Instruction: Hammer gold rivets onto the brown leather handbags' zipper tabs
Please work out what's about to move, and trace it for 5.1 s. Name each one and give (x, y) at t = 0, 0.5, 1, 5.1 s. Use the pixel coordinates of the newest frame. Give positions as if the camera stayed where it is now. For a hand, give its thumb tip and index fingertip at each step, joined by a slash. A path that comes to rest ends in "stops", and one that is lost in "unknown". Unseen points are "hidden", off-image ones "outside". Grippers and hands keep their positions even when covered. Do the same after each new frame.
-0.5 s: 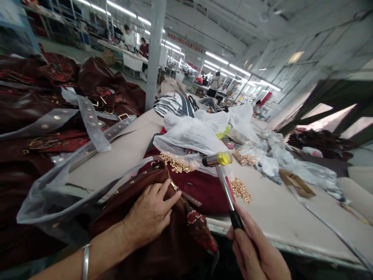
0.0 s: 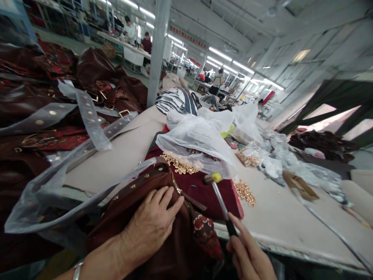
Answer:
yellow-tipped hammer with black handle: (223, 207) (288, 228) stops
right hand: (235, 236)/(231, 216) (260, 209)/(256, 203) (243, 195)/(238, 197) (206, 232)/(204, 232)

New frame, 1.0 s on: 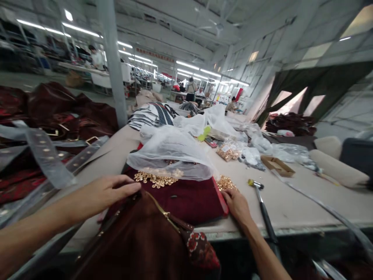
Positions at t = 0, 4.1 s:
right hand: (223, 192)/(221, 195) (177, 244)/(176, 245)

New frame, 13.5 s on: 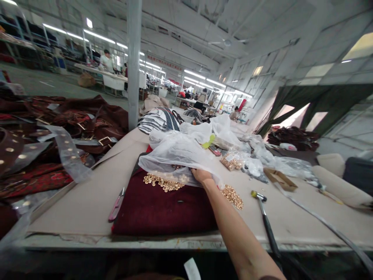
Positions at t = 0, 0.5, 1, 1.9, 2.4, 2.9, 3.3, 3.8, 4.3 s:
brown leather handbag: hidden hidden hidden hidden hidden outside (126, 268) (143, 254) (144, 265)
brown leather zipper tab: hidden (193, 172) (179, 231) outside outside (178, 255) (177, 218) (186, 214) (186, 216)
right hand: (189, 164)/(192, 157) (196, 175)/(198, 179) (193, 216)/(192, 216) outside outside (171, 268)/(167, 266) (175, 221)/(173, 222) (263, 231)/(263, 223) (281, 243)/(286, 234)

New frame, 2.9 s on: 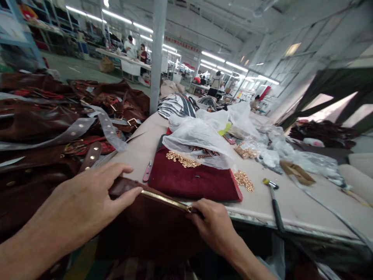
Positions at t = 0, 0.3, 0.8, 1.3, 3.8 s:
brown leather handbag: (149, 229) (159, 210) (170, 205) (170, 213) (165, 208)
brown leather zipper tab: (196, 210) (194, 187) (203, 185) (203, 187) (200, 195)
left hand: (143, 184)/(144, 173) (183, 195)/(193, 185) (181, 195)/(193, 186) (184, 201)/(194, 186) (141, 182)/(136, 178)
right hand: (191, 217)/(188, 215) (193, 189)/(192, 190) (270, 211)/(271, 206) (287, 221)/(293, 216) (242, 184)/(240, 188)

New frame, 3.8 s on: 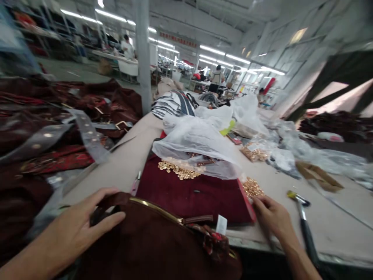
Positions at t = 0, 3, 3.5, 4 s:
right hand: (252, 198)/(249, 201) (219, 234)/(213, 224) (187, 179)/(184, 179) (191, 184)/(190, 187)

